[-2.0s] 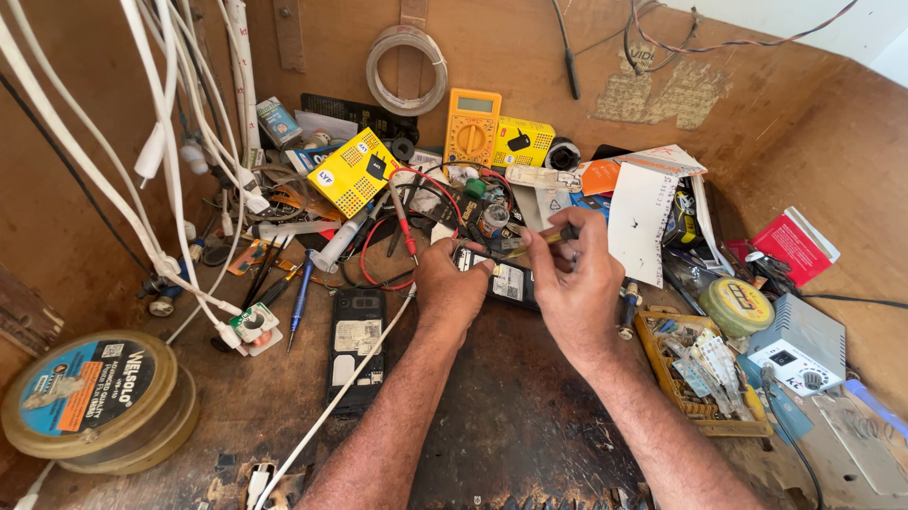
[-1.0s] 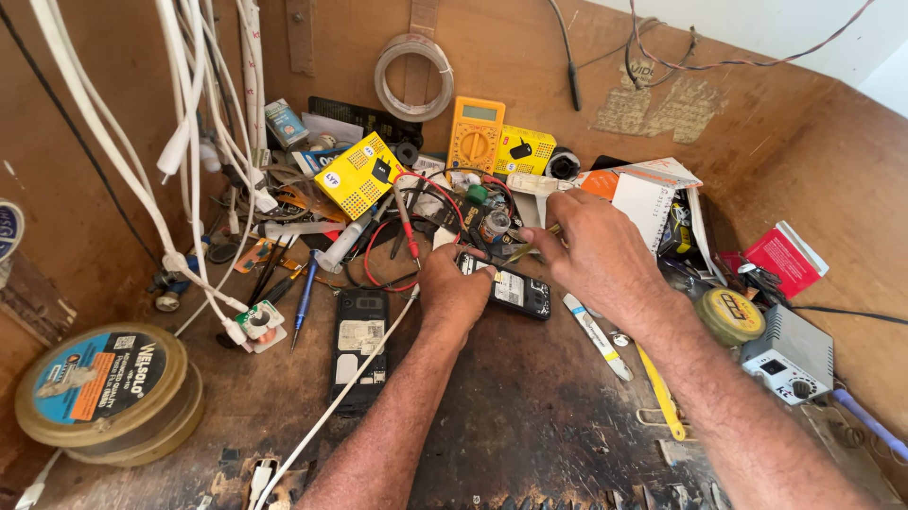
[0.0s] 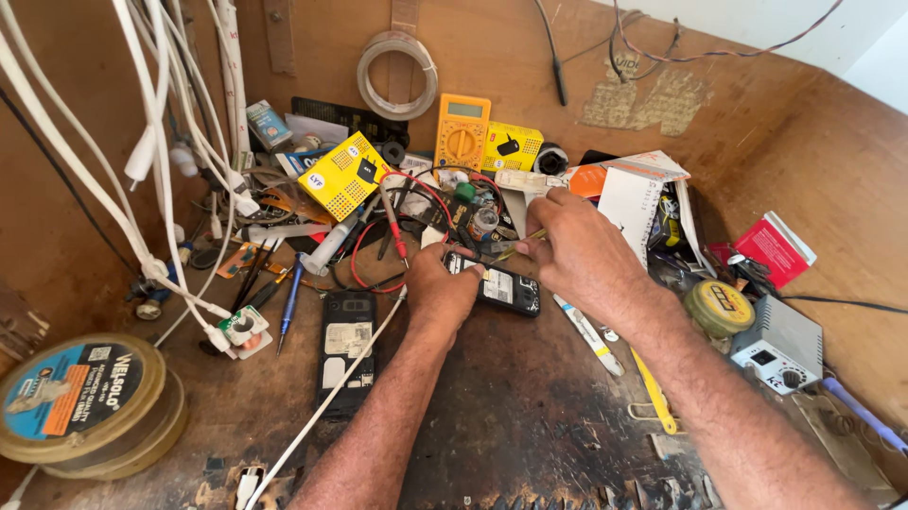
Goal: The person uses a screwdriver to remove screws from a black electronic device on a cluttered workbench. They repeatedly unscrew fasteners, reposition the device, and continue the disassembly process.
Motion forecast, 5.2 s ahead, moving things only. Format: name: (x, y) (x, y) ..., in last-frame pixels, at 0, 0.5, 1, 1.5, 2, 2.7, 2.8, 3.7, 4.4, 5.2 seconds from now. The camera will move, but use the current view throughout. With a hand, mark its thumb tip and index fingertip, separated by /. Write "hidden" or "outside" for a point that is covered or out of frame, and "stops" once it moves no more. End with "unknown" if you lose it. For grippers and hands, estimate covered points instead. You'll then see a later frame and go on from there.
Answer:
black phone with exposed back: (494, 283) (494, 284) (494, 285) (495, 284) (494, 284) (498, 285) (500, 286) (508, 267) (499, 280) (493, 279)
yellow-green screwdriver with black cap: (524, 244) (521, 244) (524, 247) (524, 244) (524, 247) (532, 249) (544, 249) (595, 255) (553, 272) (553, 261)
left hand: (478, 270)/(467, 260) (481, 267)/(469, 257) (480, 271)/(467, 262) (481, 268)/(469, 259) (482, 270)/(468, 258) (487, 269)/(472, 257) (490, 272)/(474, 259) (508, 270)/(507, 261) (497, 277)/(496, 267) (494, 276)/(484, 258)
right hand: (517, 251)/(540, 240) (510, 245)/(541, 242) (512, 254)/(538, 245) (513, 253)/(530, 232) (519, 263)/(522, 244) (534, 241)/(541, 228) (548, 243)/(561, 234) (573, 260)/(579, 263) (549, 286)/(550, 270) (527, 260)/(523, 266)

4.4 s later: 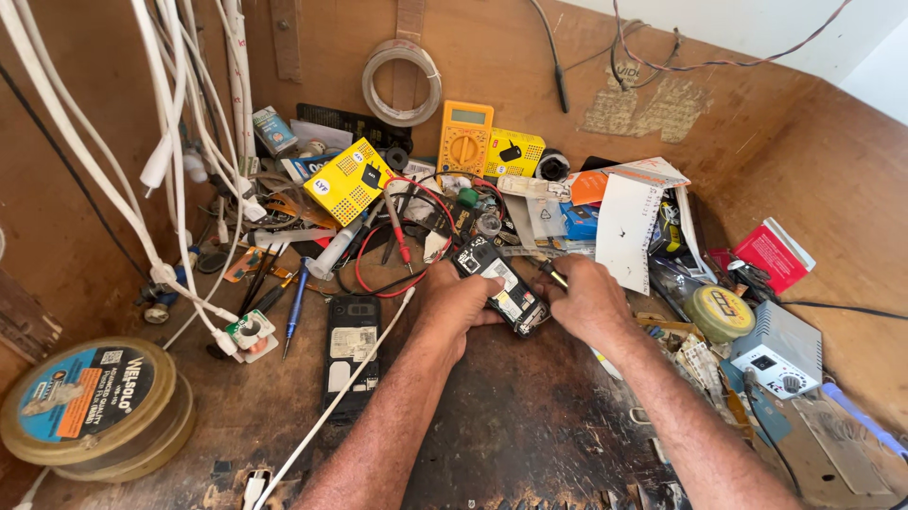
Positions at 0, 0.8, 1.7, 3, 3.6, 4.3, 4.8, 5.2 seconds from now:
black phone with exposed back: (501, 285) (495, 283) (494, 285) (494, 282) (482, 281) stops
yellow-green screwdriver with black cap: (555, 276) (554, 265) (548, 271) (554, 298) (621, 219) (557, 256) (561, 263) (558, 265)
right hand: (551, 290)/(552, 274) (529, 264)/(525, 270) (517, 270)/(520, 277) (530, 259)/(520, 275) (605, 214)/(604, 206) (560, 248)/(586, 211) (559, 257)/(582, 225) (553, 259)/(575, 227)

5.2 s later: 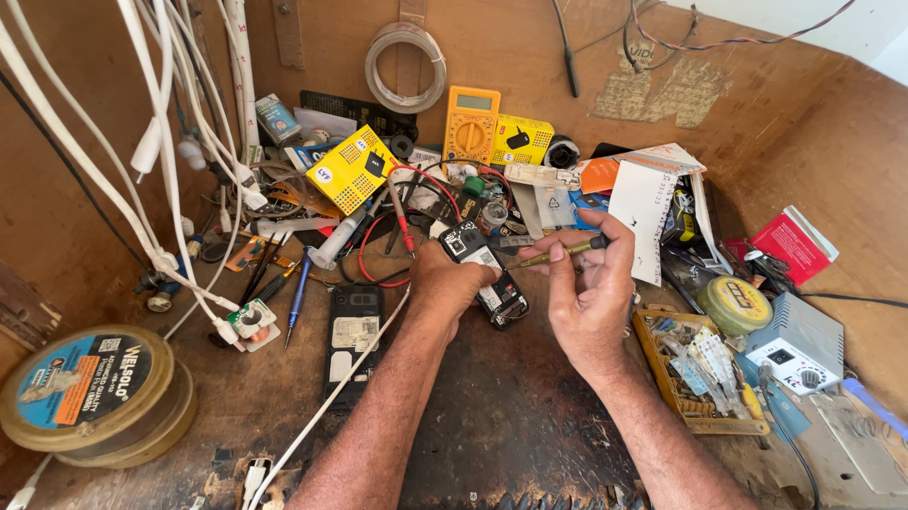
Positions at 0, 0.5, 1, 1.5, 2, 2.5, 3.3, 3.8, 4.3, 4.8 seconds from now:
yellow-green screwdriver with black cap: (562, 252) (559, 254) (551, 255) (542, 251) (536, 247) (538, 252) (534, 252) (537, 249) stops
right hand: (557, 246)/(580, 213) (555, 247)/(578, 213) (542, 242)/(565, 236) (548, 239)/(581, 244) (532, 253)/(553, 232) (537, 249)/(567, 245) (530, 251)/(558, 245) (536, 257)/(551, 242) (541, 260)/(555, 244) (533, 256)/(554, 245)

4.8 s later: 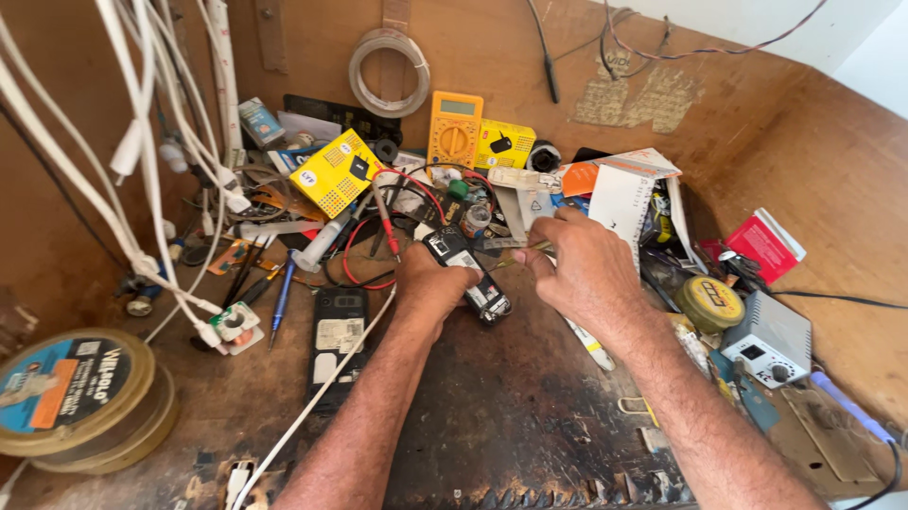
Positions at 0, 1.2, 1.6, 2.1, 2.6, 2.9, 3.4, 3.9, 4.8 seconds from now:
black phone with exposed back: (467, 273) (467, 275) (466, 274) (466, 272) (484, 260) (492, 260) (579, 240) (583, 246) (405, 185)
yellow-green screwdriver with black cap: (526, 254) (525, 256) (522, 256) (537, 253) (533, 282) stops
left hand: (475, 275)/(465, 260) (473, 277)/(462, 263) (475, 275)/(461, 264) (476, 269)/(464, 255) (487, 246)/(478, 229) (498, 246)/(495, 238) (445, 226)/(471, 244) (466, 300)/(409, 296) (403, 150)/(404, 157)
right hand: (516, 258)/(537, 248) (508, 264)/(530, 252) (508, 249)/(531, 247) (527, 236)/(536, 237) (538, 257)/(547, 259) (512, 267)/(508, 271) (602, 249)/(581, 254) (593, 249)/(580, 246) (545, 269)/(534, 274)

